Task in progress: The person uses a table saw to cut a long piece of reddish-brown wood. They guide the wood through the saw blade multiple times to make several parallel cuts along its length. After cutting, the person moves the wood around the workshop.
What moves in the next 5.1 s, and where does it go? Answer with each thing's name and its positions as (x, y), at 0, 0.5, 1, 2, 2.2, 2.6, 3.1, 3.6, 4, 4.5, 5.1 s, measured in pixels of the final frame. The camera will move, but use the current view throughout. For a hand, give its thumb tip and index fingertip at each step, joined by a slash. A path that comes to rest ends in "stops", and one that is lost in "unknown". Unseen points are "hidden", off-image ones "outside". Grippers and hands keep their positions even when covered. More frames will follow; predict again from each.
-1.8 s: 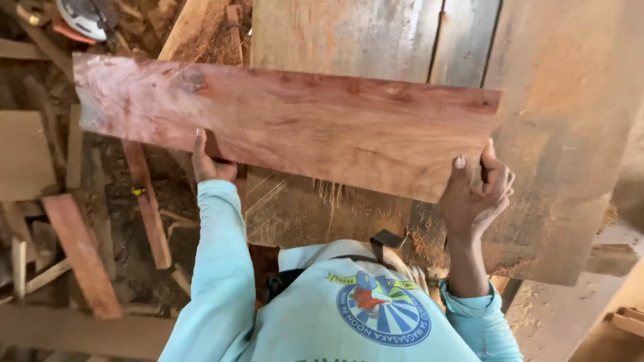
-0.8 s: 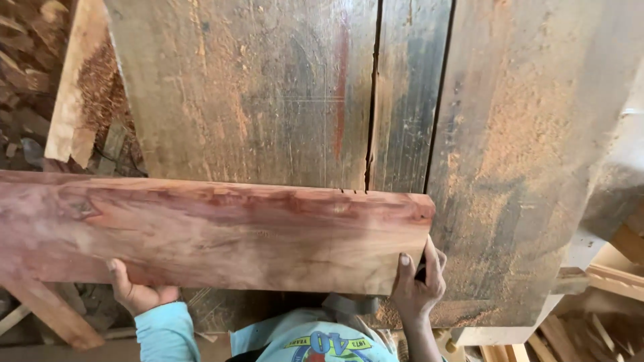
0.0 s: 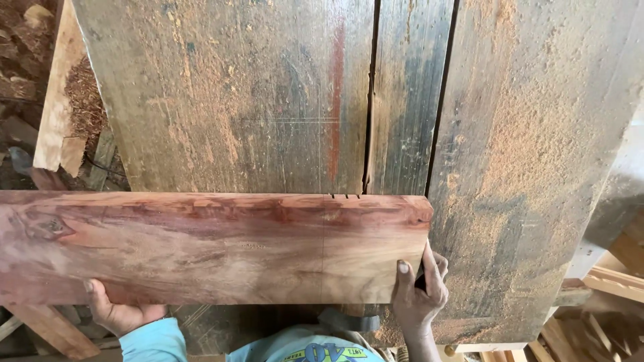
wide reddish-brown plank with parallel grooves: (191, 248) (192, 243) (192, 240) (135, 247) (130, 246) (129, 241) (127, 230) (122, 220) (118, 218) (114, 200) (114, 194)
left hand: (91, 285)/(94, 251) (91, 280)/(95, 247) (87, 279)/(91, 242) (84, 263)/(95, 237) (81, 264)/(93, 233) (81, 261)/(90, 231) (77, 247)/(87, 220) (73, 241)/(85, 212) (78, 241)/(89, 210) (72, 225)/(86, 199) (68, 216)/(84, 187)
right hand: (403, 261)/(426, 240) (404, 255)/(426, 234) (404, 252)/(427, 231) (405, 243)/(431, 221) (407, 241)/(431, 219) (407, 232)/(433, 209) (408, 221)/(434, 200) (409, 213)/(435, 189) (411, 209)/(437, 185) (413, 188)/(439, 164) (415, 181)/(441, 156)

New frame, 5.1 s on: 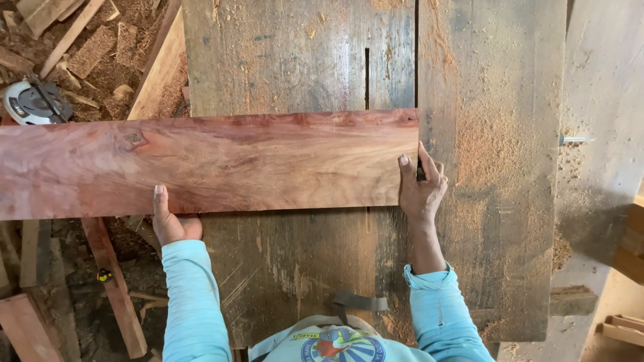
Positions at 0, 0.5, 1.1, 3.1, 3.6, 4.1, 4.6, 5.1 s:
wide reddish-brown plank with parallel grooves: (196, 165) (198, 144) (198, 124) (208, 259) (238, 288) (239, 282) (255, 273) (256, 310)
left hand: (157, 188)/(164, 178) (157, 170)/(161, 166) (153, 148)/(157, 142) (198, 245)/(146, 242) (198, 287)/(163, 257) unknown
right hand: (402, 158)/(420, 143) (401, 138)/(419, 125) (401, 115)/(419, 101) unknown

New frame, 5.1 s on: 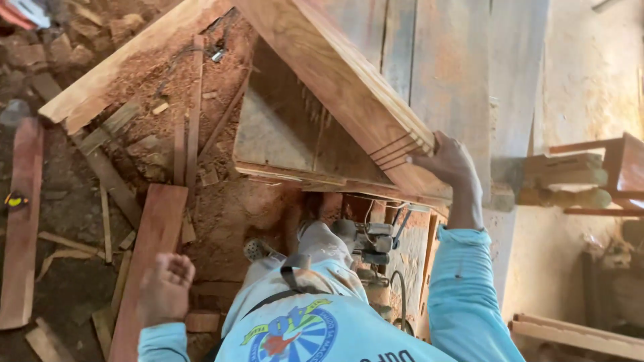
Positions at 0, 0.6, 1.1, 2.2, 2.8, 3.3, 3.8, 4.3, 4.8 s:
wide reddish-brown plank with parallel grooves: (322, 70) (307, 65) (306, 81) (304, 91) (261, 129) (258, 122) (267, 124) (265, 146) (267, 168)
left hand: (157, 259)/(164, 264) (228, 270)/(228, 269) (266, 284)/(265, 281) (230, 302)/(238, 294) (208, 324)/(222, 300) (206, 319)/(193, 309) (199, 316)/(196, 304) (173, 340)/(185, 333) outside
right hand: (408, 160)/(427, 149) (431, 173)/(431, 146) (429, 175)/(436, 143) (328, 255)/(337, 229) (271, 299)/(267, 274) (251, 294)/(247, 289) (275, 176)/(271, 193) (254, 200)/(247, 201) (253, 171)/(246, 172)

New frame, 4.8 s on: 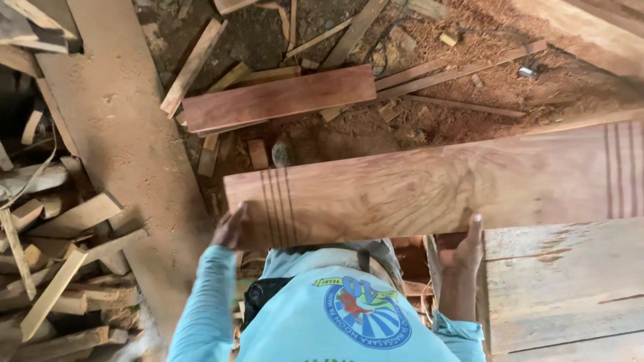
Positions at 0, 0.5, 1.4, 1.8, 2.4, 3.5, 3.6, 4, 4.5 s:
wide reddish-brown plank with parallel grooves: (443, 186) (301, 169) (277, 113) (275, 95) (275, 95) hidden hidden hidden hidden
left hand: (241, 202)/(244, 204) (138, 210)/(145, 237) (162, 122)/(158, 135) (182, 137)/(171, 140) (252, 92)/(254, 93) outside outside outside outside
right hand: (484, 216)/(471, 200) (324, 147)/(322, 142) (322, 134)/(322, 139) (328, 156)/(332, 160) (346, 165)/(353, 164) (629, 38)/(618, 41) (637, 20)/(629, 27) outside outside

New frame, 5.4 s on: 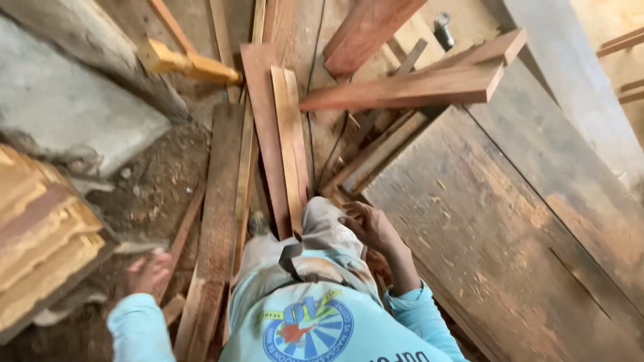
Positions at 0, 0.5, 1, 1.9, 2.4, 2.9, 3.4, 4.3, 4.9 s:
narrower plain reddish-brown plank: (370, 32) (370, 32) (370, 32) (379, 39) (345, 49) (347, 143) (349, 247) (332, 275) (370, 323)
right hand: (342, 220)/(348, 208) (425, 64)/(436, 56) outside outside outside unknown

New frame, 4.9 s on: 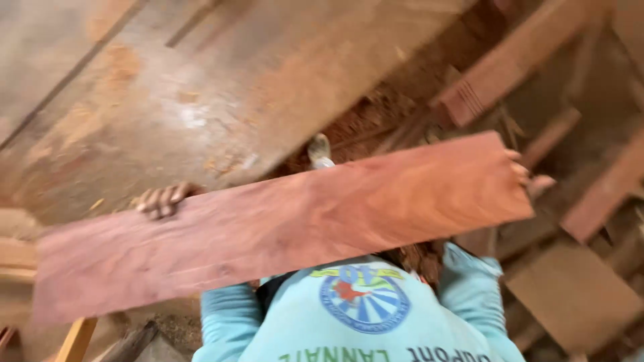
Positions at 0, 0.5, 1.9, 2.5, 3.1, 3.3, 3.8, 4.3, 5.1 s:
narrower plain reddish-brown plank: (292, 221) (309, 151) (448, 24) outside (389, 3) outside outside (378, 15) (345, 33)
left hand: (132, 204)/(135, 205) (157, 141)/(161, 145) (381, 105)/(364, 111) (407, 99)/(396, 109) (436, 87)/(429, 110) (442, 59)/(433, 86) (432, 20)/(421, 47) (425, 22)/(419, 46) (395, 54)/(391, 71)
right hand: (513, 173)/(494, 163) (555, 65)/(565, 44) outside outside outside outside outside outside outside

